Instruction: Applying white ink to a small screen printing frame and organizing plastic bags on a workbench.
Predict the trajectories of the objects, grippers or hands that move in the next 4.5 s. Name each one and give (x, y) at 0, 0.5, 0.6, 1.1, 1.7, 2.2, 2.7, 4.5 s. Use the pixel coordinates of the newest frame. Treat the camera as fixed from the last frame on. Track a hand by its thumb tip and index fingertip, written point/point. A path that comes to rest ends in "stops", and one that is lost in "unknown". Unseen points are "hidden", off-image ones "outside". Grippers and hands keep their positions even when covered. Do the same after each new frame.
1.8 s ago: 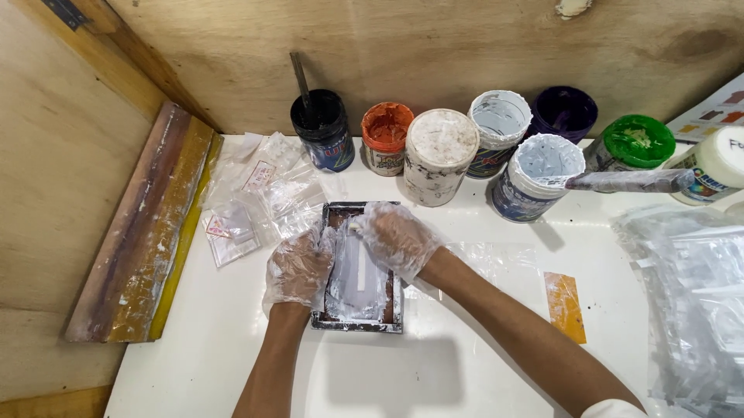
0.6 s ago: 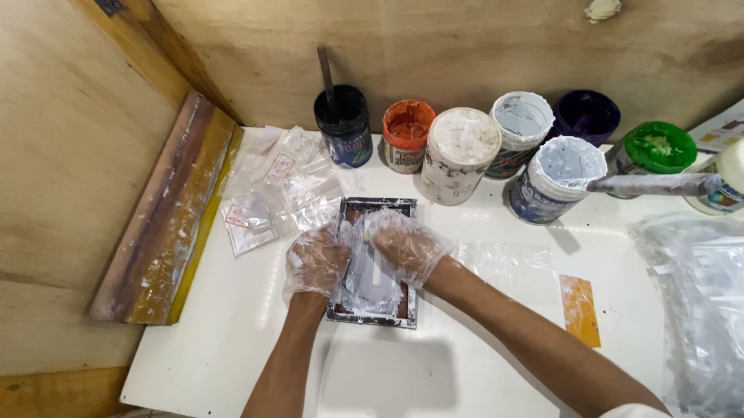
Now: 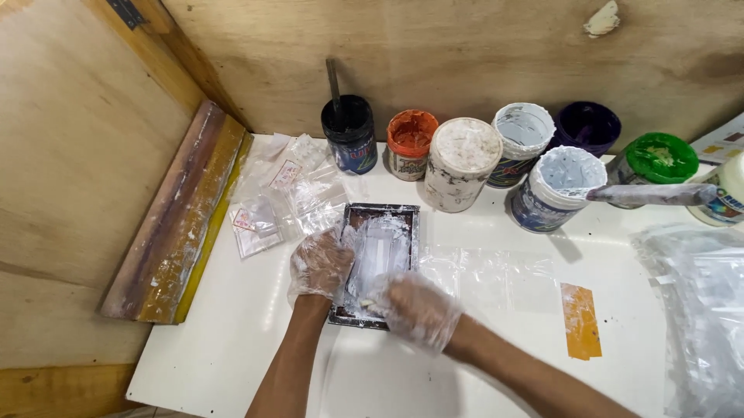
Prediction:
small screen printing frame: (377, 266) (377, 266) (378, 266) (356, 248) (297, 225) (311, 228) (313, 231) (348, 247)
small squeegee: (372, 304) (432, 215) (433, 217) (434, 218) (442, 208) (442, 199) (409, 253) (551, 263)
left hand: (338, 246)/(342, 258) (341, 241)/(340, 243) (340, 239)/(338, 241) (314, 224)/(305, 226) (266, 211)/(255, 212) (277, 208)/(261, 215) (289, 208)/(269, 216) (308, 227)/(302, 238)
right hand: (391, 298)/(384, 306) (436, 212)/(435, 207) (439, 211)/(433, 210) (441, 210)/(442, 208) (450, 205)/(448, 206) (459, 191)/(450, 191) (405, 242)/(407, 257) (552, 257)/(560, 277)

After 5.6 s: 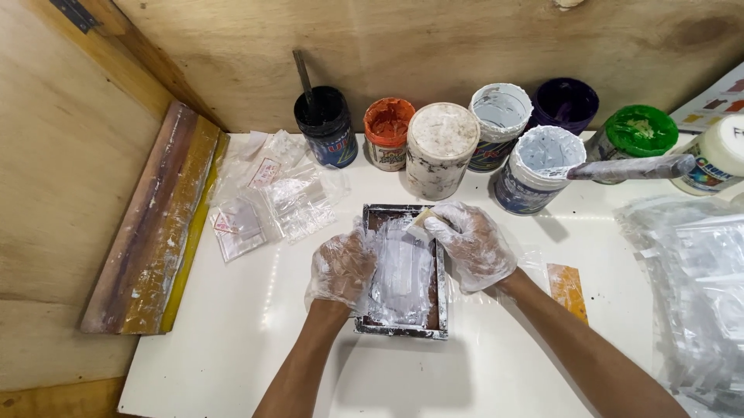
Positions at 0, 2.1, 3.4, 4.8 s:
small squeegee: (422, 224) (414, 277) (402, 302) (466, 217)
left hand: (361, 266)/(364, 242) (371, 253)/(358, 224) (362, 257)/(360, 261) (326, 236)/(318, 238)
right hand: (429, 233)/(415, 221) (420, 291)/(404, 296) (423, 288)/(403, 303) (466, 198)/(465, 210)

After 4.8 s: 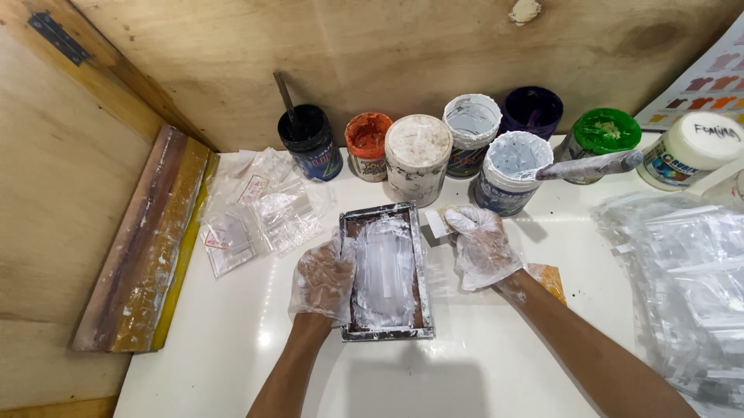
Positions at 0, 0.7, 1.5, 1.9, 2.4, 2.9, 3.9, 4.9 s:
small screen printing frame: (385, 272) (299, 240) (391, 267) (425, 268) stops
small squeegee: (439, 221) (435, 228) (451, 208) (454, 201) (448, 207) (441, 213) (418, 235) (420, 311)
left hand: (315, 248)/(307, 250) (240, 242)/(260, 243) (335, 249)/(324, 254) (381, 241)/(377, 247) (397, 254)/(392, 252) (387, 280)/(381, 239) (396, 273)/(399, 265) (345, 255)/(381, 235)
right hand: (438, 203)/(439, 214) (418, 240)/(433, 233) (462, 200)/(457, 206) (459, 193)/(451, 193) (439, 196)/(440, 196) (446, 207)/(434, 210) (419, 232)/(420, 232) (446, 322)/(446, 325)

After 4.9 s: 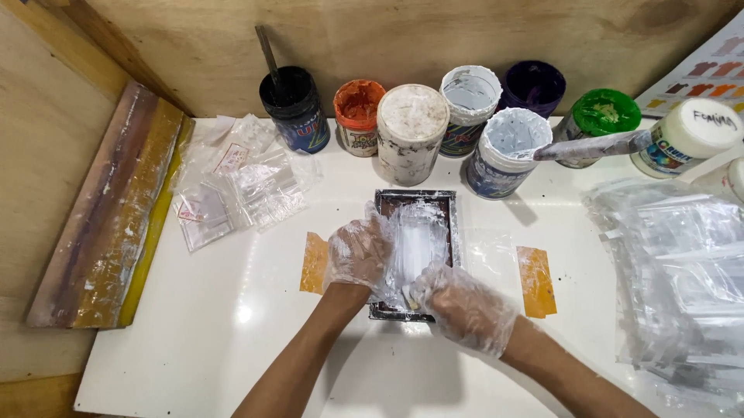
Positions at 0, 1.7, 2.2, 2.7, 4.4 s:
small screen printing frame: (415, 255) (346, 236) (312, 223) (263, 204) (364, 236)
small squeegee: (410, 296) (483, 202) (429, 248) (337, 287) (495, 210)
left hand: (335, 237)/(372, 217) (302, 219)/(297, 239) (274, 204)/(274, 215) (228, 199)/(223, 202) (299, 217)/(316, 216)
right hand: (437, 307)/(437, 310) (494, 196)/(485, 201) (448, 314)/(433, 258) (360, 234)/(335, 265) (479, 229)/(489, 227)

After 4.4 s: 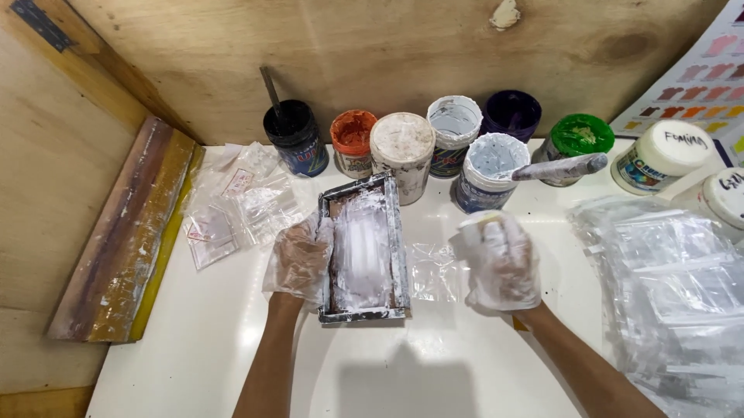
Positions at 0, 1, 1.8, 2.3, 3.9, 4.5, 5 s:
small screen printing frame: (362, 250) (462, 274) stops
small squeegee: (482, 223) (514, 215) (486, 223) (468, 231) (463, 315) (452, 239) (452, 305)
left hand: (301, 234)/(317, 232) (413, 277)/(408, 248) (408, 256)/(407, 233) (379, 253)/(393, 238) (377, 252)/(397, 238) (378, 252)/(396, 241) (381, 251)/(407, 237)
right hand: (468, 240)/(477, 239) (525, 223)/(532, 206) (496, 228)/(497, 211) (474, 241)/(480, 247) (503, 314)/(481, 304) (474, 266)/(475, 269) (469, 292)/(467, 295)

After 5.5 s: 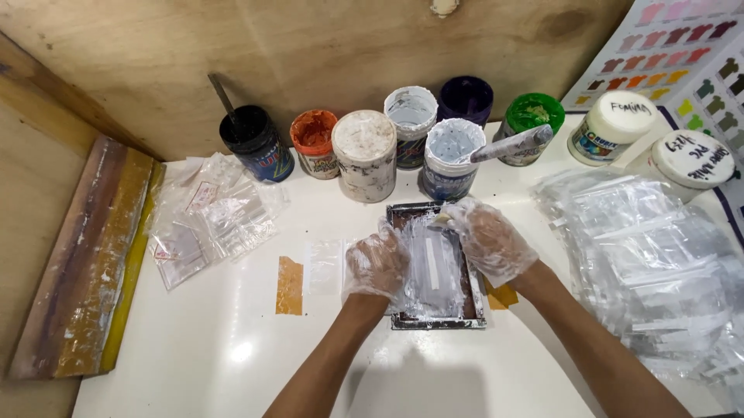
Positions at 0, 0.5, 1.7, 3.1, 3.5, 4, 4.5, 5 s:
small screen printing frame: (432, 266) (432, 266) (461, 269) (400, 374) (390, 373) stops
small squeegee: (443, 217) (447, 209) (463, 204) (333, 337) (327, 341) stops
small clear zip bag: (325, 267) (325, 267) (325, 267) (325, 267) (325, 267) (343, 265) (344, 257) (342, 268)
left hand: (358, 259)/(374, 230) (412, 267)/(403, 236) (371, 272)/(367, 222) (323, 228)/(332, 211) (339, 243)/(331, 222) (325, 249)/(333, 225) (323, 247)/(331, 211) (339, 231)/(338, 198)
right hand: (458, 225)/(444, 221) (440, 214)/(458, 200) (476, 219)/(483, 222) (369, 331)/(370, 327) (354, 306)/(358, 287) (366, 272)/(360, 252) (387, 236)/(377, 227) (375, 288)/(363, 288)

